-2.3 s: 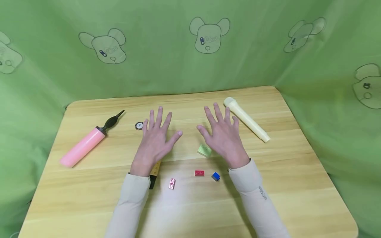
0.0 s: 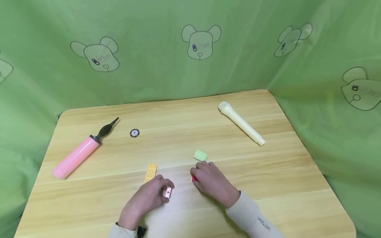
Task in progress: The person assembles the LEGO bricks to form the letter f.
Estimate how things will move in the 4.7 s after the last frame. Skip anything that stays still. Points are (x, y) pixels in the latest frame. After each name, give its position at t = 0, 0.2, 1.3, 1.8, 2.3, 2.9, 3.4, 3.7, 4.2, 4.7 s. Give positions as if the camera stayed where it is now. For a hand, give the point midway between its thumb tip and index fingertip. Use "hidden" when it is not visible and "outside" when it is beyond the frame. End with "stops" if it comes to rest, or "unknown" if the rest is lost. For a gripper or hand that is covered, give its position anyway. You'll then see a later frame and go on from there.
red LEGO brick: (168, 192) (172, 191) (173, 177) (174, 172) (174, 169) (177, 169) stops
red LEGO brick: (195, 178) (194, 177) (179, 175) (181, 170) (182, 166) (184, 166) stops
left hand: (180, 193) (184, 193) (191, 176) (191, 171) (190, 169) (192, 169) (193, 171) (192, 171) (194, 168) (192, 172)
right hand: (203, 179) (203, 177) (186, 174) (187, 169) (189, 166) (190, 166) (190, 169) stops

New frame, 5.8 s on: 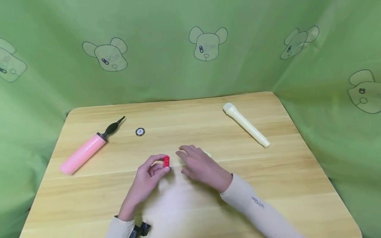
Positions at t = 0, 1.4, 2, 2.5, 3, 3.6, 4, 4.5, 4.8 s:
red LEGO brick: (166, 165) (169, 161) (174, 161) hidden hidden hidden hidden hidden hidden
red LEGO brick: (167, 160) (169, 156) (174, 156) (178, 162) stops
orange LEGO plate: hidden (174, 173) (187, 143) (181, 154) (181, 154) (179, 154) (180, 156) (182, 153) (182, 153)
left hand: (179, 163) (180, 157) (186, 157) (192, 158) stops
right hand: (189, 161) (187, 167) (194, 144) (190, 155) (189, 154) (187, 154) (188, 155) (203, 147) (216, 159)

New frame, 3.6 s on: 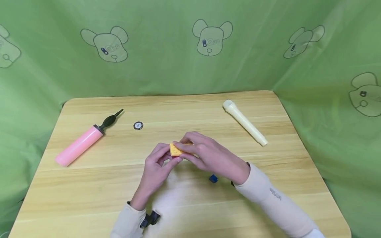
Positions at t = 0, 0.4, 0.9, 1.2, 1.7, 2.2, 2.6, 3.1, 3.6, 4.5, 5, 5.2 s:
blue LEGO brick: (214, 178) (214, 178) (214, 178) (214, 178) (214, 178) (213, 178) (212, 168) (205, 148) (191, 146) (187, 150) stops
right hand: (186, 150) (188, 152) (202, 143) (215, 156) (221, 177) (221, 178) (220, 170) (210, 151) (196, 146) (192, 144) stops

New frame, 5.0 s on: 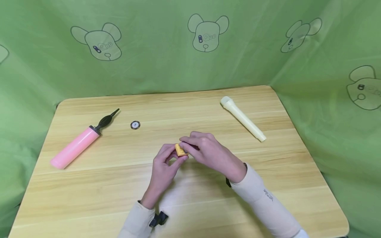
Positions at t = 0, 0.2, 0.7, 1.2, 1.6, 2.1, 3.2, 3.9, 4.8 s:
blue LEGO brick: (184, 151) (183, 151) (183, 148) (182, 145) (180, 144) (181, 144) (185, 147) stops
light green LEGO brick: (200, 150) (200, 150) (200, 150) (200, 150) (200, 149) (199, 146) (191, 138) (190, 140) (187, 141)
right hand: (189, 144) (189, 144) (189, 143) (201, 130) (209, 148) (209, 146) (198, 138) (198, 139) (195, 139)

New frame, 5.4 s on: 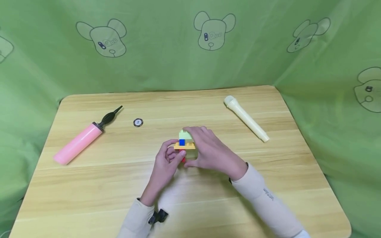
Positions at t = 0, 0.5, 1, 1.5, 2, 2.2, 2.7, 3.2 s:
red LEGO brick: (182, 153) (185, 153) (186, 158) (185, 159) stops
orange LEGO plate: (185, 147) (186, 148) (187, 152) (186, 154) stops
blue LEGO brick: (182, 142) (185, 144) (186, 148) (184, 150) stops
light green LEGO brick: (185, 135) (186, 137) (186, 142) (185, 144) stops
left hand: (192, 146) (193, 149) (190, 151) (190, 154) stops
right hand: (193, 148) (193, 149) (194, 153) (193, 155) stops

